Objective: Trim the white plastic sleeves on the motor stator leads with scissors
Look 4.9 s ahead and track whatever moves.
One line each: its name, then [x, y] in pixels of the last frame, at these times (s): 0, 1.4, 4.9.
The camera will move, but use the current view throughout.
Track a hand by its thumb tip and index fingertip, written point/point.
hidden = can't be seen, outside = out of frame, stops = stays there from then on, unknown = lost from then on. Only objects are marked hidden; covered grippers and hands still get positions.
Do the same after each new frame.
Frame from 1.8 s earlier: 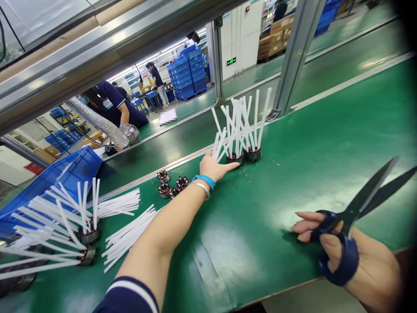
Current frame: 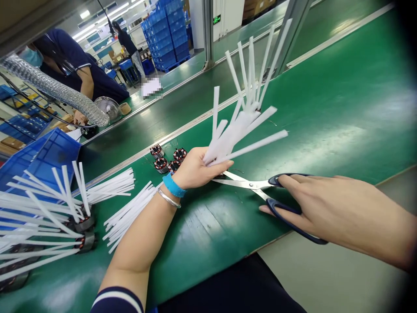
right hand: [270, 202]/[287, 194] [270, 197]/[295, 190] unknown

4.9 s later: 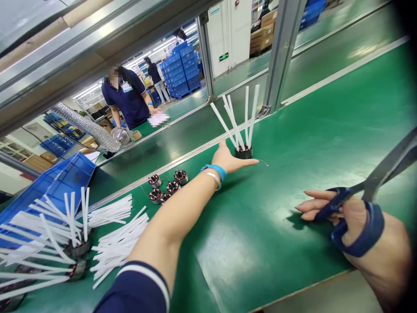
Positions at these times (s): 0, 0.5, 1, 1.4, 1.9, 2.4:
blue-handled scissors: hidden [326, 197] [287, 243] [253, 223] [255, 218] [257, 214]
motor stator with white sleeves: [244, 153] [220, 205] [211, 213] [205, 213] [201, 212] [206, 210]
left hand: [255, 161]/[231, 145] [241, 214]/[223, 203] [227, 205]/[213, 201] [218, 192]/[209, 204] [204, 179]/[201, 196] [219, 194]/[206, 188]

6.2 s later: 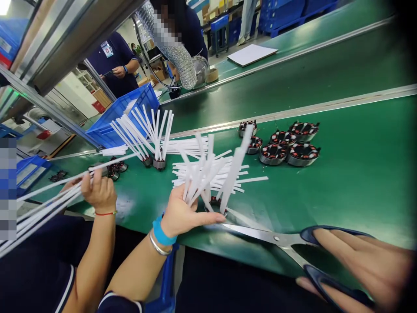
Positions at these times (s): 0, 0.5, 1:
motor stator with white sleeves: [214, 204] [209, 210] [207, 211]
left hand: [227, 223]/[209, 199] [225, 204]/[218, 204] [219, 199]/[214, 199]

